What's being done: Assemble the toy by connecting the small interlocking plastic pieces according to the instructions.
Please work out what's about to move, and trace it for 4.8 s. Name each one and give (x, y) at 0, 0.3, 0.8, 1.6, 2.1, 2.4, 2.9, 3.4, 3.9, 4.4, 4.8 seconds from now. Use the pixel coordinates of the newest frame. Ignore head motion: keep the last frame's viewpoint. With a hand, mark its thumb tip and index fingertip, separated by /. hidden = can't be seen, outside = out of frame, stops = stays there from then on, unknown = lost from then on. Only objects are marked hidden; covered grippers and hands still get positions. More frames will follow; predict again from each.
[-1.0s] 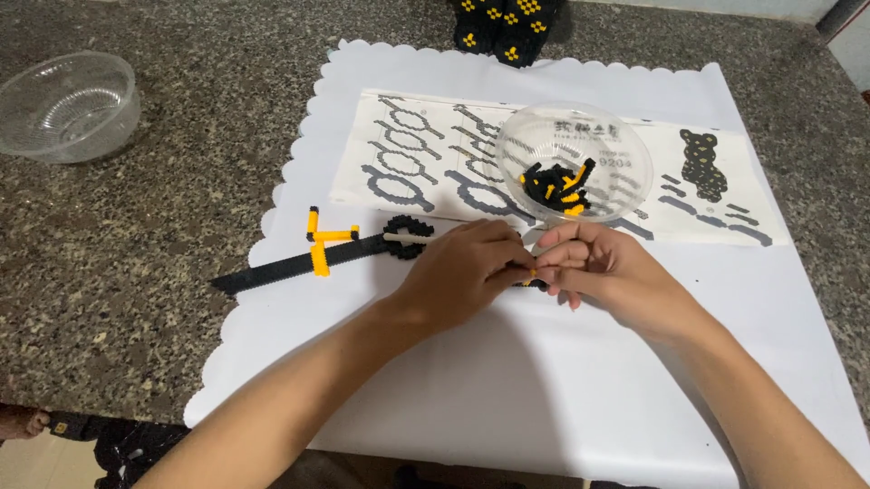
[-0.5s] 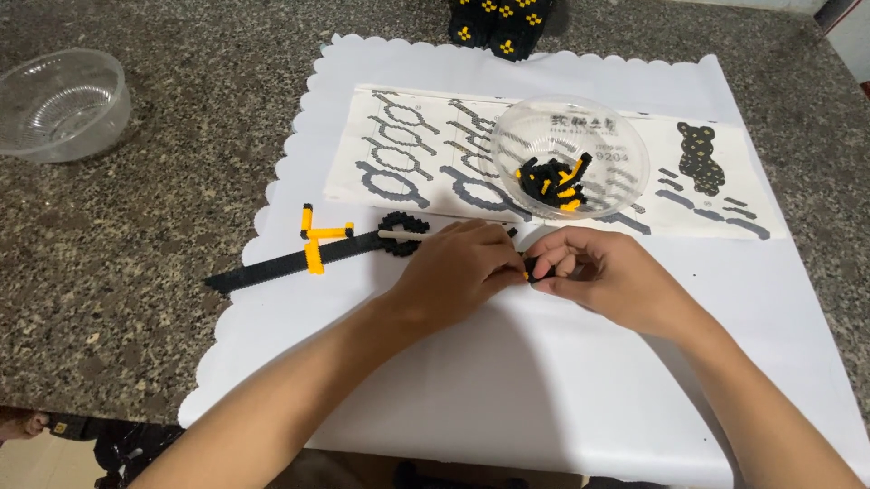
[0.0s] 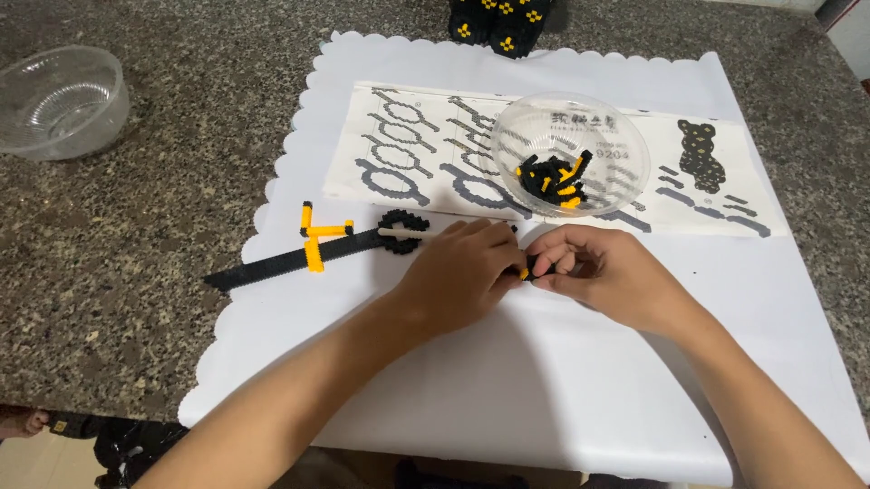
small white plastic hammer: (406, 234) (406, 234) (406, 234) (493, 240) (512, 267) (510, 264) (514, 251) (514, 250) (480, 238) (478, 258) (478, 258)
left hand: (518, 281)/(520, 264) (515, 277)/(517, 261) (516, 269)/(520, 264) (505, 242)/(511, 239) (502, 271)/(512, 268) (498, 265)/(509, 261) (509, 257)/(519, 255) (504, 252)/(517, 244) (474, 232)/(479, 228) (450, 181)/(468, 164) (485, 243)/(512, 200)
right hand: (541, 282)/(529, 265) (541, 285)/(528, 253) (541, 283)/(525, 244) (527, 281)/(522, 234) (527, 283)/(521, 234) (525, 286)/(519, 235) (528, 287)/(524, 239) (527, 285)/(520, 237) (524, 285)/(516, 235) (588, 211)/(579, 195) (619, 177)/(618, 175)

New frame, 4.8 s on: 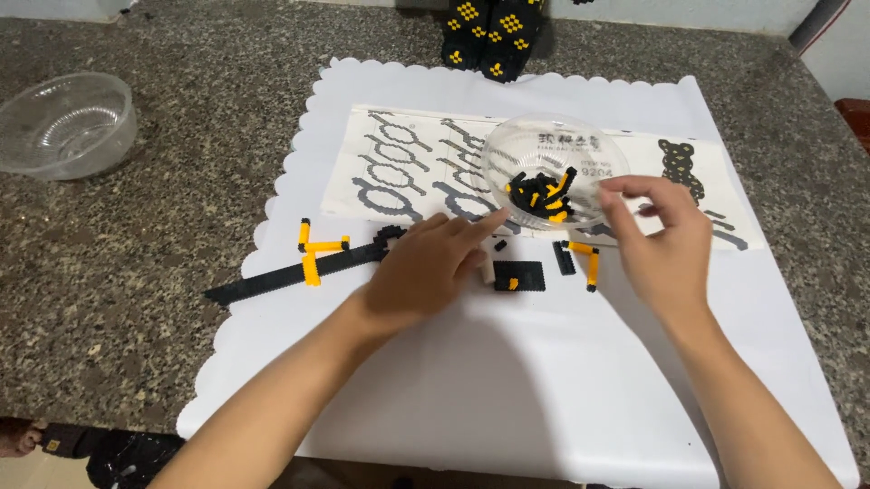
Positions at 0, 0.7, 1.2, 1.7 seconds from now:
yellow and black L-shaped block piece: (593, 258) (593, 258) (598, 264) (541, 281)
left hand: (480, 254)/(505, 213) (491, 264)/(496, 247) (506, 267)/(509, 253) (523, 271)/(530, 260)
right hand: (604, 191)/(604, 189) (605, 242)/(610, 241) (604, 259)/(581, 246) (545, 285)/(544, 264)

